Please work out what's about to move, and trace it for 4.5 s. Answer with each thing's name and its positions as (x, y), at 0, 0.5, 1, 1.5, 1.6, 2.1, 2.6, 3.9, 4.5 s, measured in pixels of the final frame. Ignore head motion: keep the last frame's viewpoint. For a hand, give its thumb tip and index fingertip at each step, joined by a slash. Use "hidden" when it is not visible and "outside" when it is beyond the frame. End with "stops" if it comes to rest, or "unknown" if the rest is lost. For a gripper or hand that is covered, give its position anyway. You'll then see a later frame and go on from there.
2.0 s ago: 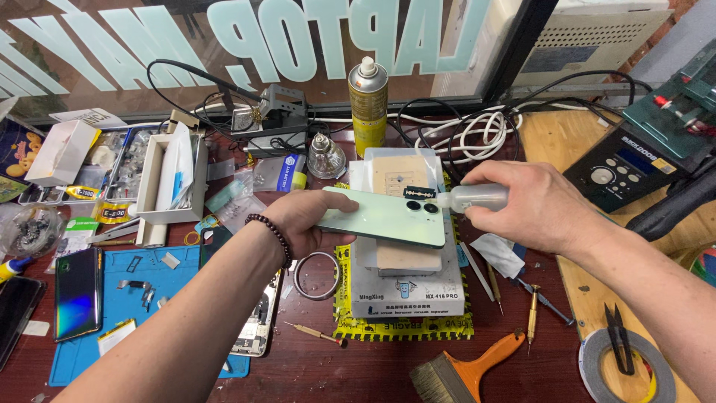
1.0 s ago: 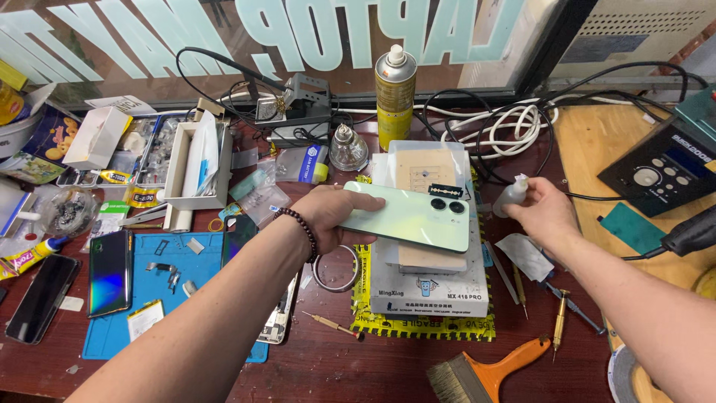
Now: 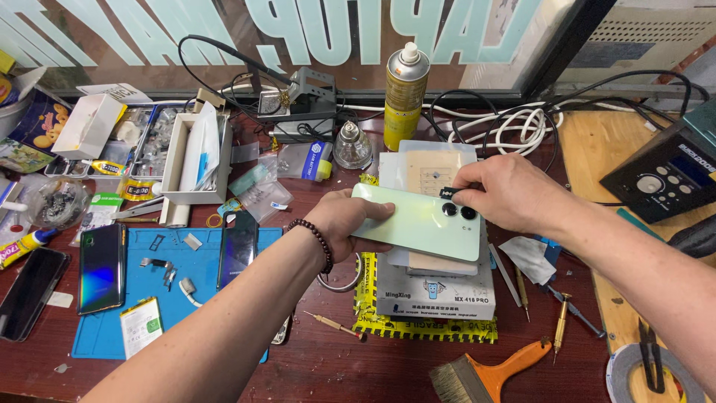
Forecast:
black razor blade: (452, 194) (450, 196) (451, 198) (451, 195) (449, 193) (451, 197) (451, 193) (433, 188) (431, 188)
right hand: (457, 201)/(456, 193) (459, 198)/(459, 194) (459, 203)/(461, 195) (457, 198)/(459, 192) (455, 199)/(459, 194) (457, 199)/(458, 193) (456, 198)/(458, 196) (438, 192)/(444, 190) (436, 192)/(442, 189)

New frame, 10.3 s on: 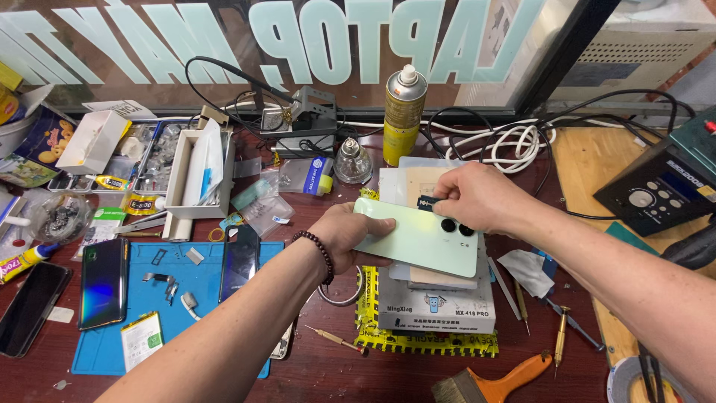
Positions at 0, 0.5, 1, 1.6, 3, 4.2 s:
black razor blade: (430, 204) (434, 198) (414, 202) stops
right hand: (441, 211)/(442, 205) (444, 205)/(445, 199) (424, 206)/(428, 202) (421, 210)/(428, 208) (421, 210)/(433, 209) (429, 209)/(434, 207)

